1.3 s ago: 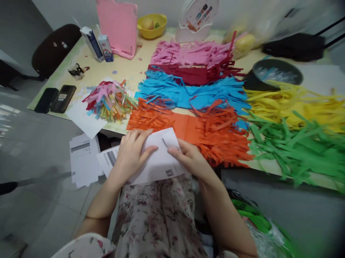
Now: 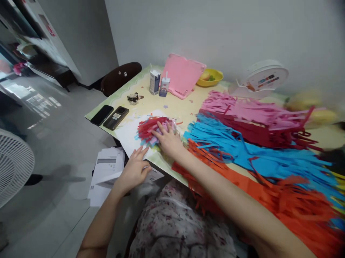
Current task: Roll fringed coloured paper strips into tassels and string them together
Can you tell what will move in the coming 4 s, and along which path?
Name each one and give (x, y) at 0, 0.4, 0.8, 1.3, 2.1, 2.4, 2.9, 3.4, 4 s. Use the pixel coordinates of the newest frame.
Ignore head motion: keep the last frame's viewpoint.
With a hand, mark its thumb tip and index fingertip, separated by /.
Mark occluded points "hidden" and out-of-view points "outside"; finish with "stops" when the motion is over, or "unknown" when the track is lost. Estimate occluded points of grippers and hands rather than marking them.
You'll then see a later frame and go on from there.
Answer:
flat white printed cardboard package: (129, 178) (119, 172) (118, 172) (116, 174) (121, 173) (119, 174) (119, 176) (119, 177) (110, 179)
bunch of multicoloured paper tassels: (159, 131) (181, 121) stops
glossy white sheet: (135, 138) (135, 138) (135, 138) (135, 138) (135, 138) (135, 138) (145, 135) (146, 136) (150, 137)
left hand: (151, 168)/(150, 171) (146, 166)/(145, 171) (146, 168)/(146, 171) (146, 167)/(147, 171) (148, 172)/(148, 176) (147, 170)/(148, 174) (146, 170)/(147, 174) (146, 171)/(147, 175) (137, 172)/(138, 176)
right hand: (159, 140)/(153, 129) (186, 132)/(180, 126) (165, 143)/(159, 138) (159, 166)/(152, 159) (157, 149)/(155, 147) (156, 142)/(151, 136) (161, 132)/(157, 131) (159, 132)/(156, 132) (148, 154)/(149, 147)

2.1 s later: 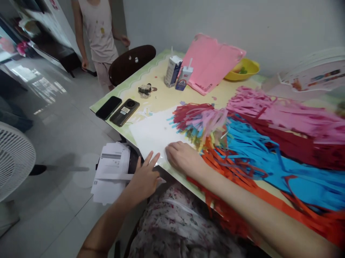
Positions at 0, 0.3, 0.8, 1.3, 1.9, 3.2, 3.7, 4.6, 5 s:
flat white printed cardboard package: (127, 178) (125, 178) (124, 180) (125, 182) (115, 184) (126, 180) (149, 177) (144, 180) (152, 240)
glossy white sheet: (155, 135) (155, 135) (158, 137) (160, 138) (167, 141) (169, 141) (167, 144) (187, 134) hidden
left hand: (158, 179)/(157, 183) (157, 177)/(157, 181) (155, 177)/(156, 181) (155, 178)/(156, 181) (146, 178)/(146, 183) (154, 180)/(154, 186) (155, 175)/(155, 178) (141, 171)/(144, 172) (133, 202)/(139, 198)
right hand: (170, 153)/(167, 149) (168, 144)/(163, 136) (175, 133)/(169, 130) (174, 133)/(169, 132) (159, 159)/(159, 150) (176, 166)/(167, 161) (173, 174)/(169, 165) (188, 102)/(186, 102) (285, 103)/(260, 101)

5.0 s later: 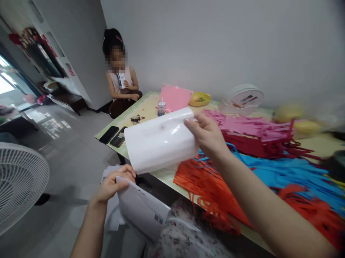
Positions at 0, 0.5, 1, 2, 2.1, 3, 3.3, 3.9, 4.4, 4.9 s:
flat white printed cardboard package: (141, 210) (171, 230) (195, 242) outside outside (186, 237) (185, 243) outside outside (192, 252)
glossy white sheet: (162, 141) (195, 154) (225, 171) (257, 189) (258, 191) (243, 182) (245, 180) (247, 195) (250, 204) (238, 196)
left hand: (128, 182)/(134, 187) (149, 199)/(156, 202) (175, 212)/(179, 213) (193, 244)/(208, 245) (198, 251)/(212, 250) (164, 210)/(166, 209) (166, 211)/(169, 213) (185, 226)/(189, 225) (199, 249)/(207, 245) (176, 200)/(174, 205)
right hand: (185, 120)/(184, 120) (238, 131)/(233, 128) (288, 144)/(271, 141) (299, 145)/(283, 148) (293, 145)/(282, 150) (308, 149)/(271, 140) (323, 170)/(281, 143) (307, 203)/(273, 166) (290, 188)/(263, 154) (314, 219)/(274, 168)

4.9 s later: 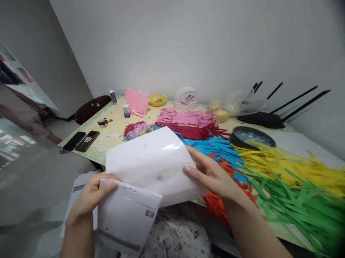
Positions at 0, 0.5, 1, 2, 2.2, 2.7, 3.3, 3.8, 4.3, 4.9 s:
flat white printed cardboard package: (127, 216) (127, 221) (131, 221) (134, 223) (133, 225) (141, 230) (139, 229) (139, 223) (139, 218) (132, 209)
glossy white sheet: (155, 166) (153, 172) (157, 168) (161, 165) (162, 165) (162, 160) (163, 158) (162, 158) (165, 173) (134, 187)
left hand: (117, 181)/(121, 187) (120, 196)/(123, 201) (123, 200)/(129, 204) (124, 202)/(132, 205) (126, 205)/(134, 208) (133, 210)/(140, 213) (134, 209)/(141, 213) (133, 195)/(139, 196) (129, 192)/(135, 189) (135, 208)/(146, 201)
right hand: (183, 167)/(173, 143) (183, 157)/(173, 148) (186, 152)/(180, 144) (188, 149)/(185, 139) (188, 148)/(187, 139) (185, 140)/(187, 132) (184, 133)/(185, 126) (181, 135)/(180, 124) (175, 134)/(174, 127) (146, 187)/(141, 188)

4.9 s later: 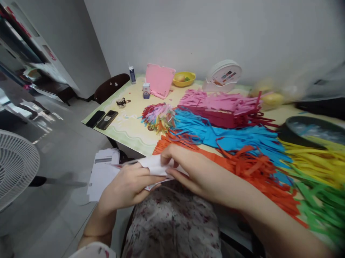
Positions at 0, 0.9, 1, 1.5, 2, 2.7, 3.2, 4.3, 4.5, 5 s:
flat white printed cardboard package: (153, 185) (160, 189) (160, 190) (160, 190) (161, 189) (161, 189) (161, 189) (165, 210) (165, 213) (163, 216)
glossy white sheet: (156, 166) (183, 149) (180, 149) (188, 153) (185, 154) (187, 154) (185, 152) (207, 220) (204, 212) (205, 218)
left hand: (155, 185)/(167, 181) (163, 191)/(175, 187) (163, 192)/(175, 187) (165, 192)/(174, 188) (165, 191)/(174, 187) (165, 191)/(174, 186) (166, 191)/(174, 187) (169, 187)/(172, 190) stops
right hand: (171, 168)/(165, 168) (176, 177)/(170, 176) (177, 178)/(169, 176) (177, 178)/(168, 179) (178, 178)/(167, 177) (177, 178)/(167, 177) (180, 177)/(169, 176) (180, 183)/(167, 182) (181, 183)/(168, 183) (182, 186)/(168, 185)

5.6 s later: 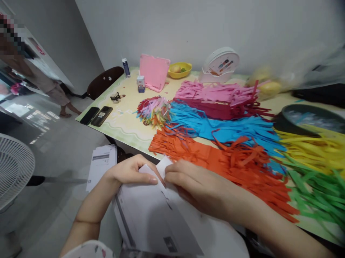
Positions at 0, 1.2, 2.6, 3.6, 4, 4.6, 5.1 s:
flat white printed cardboard package: (152, 219) (162, 177) (160, 178) (161, 197) (165, 206) (155, 190) (137, 184)
glossy white sheet: (194, 219) (178, 136) (185, 150) (183, 144) (182, 143) (181, 140) (171, 139)
left hand: (161, 184)/(162, 187) (148, 151)/(152, 148) (136, 160)/(142, 160) (141, 184)/(149, 183) (140, 191)/(152, 190) (131, 177)/(140, 176) (116, 163)/(121, 163)
right hand: (177, 183)/(162, 186) (168, 161)/(176, 148) (224, 144)/(215, 133) (224, 118)/(222, 105) (216, 115)/(216, 105) (212, 115)/(209, 107) (205, 121)/(193, 103)

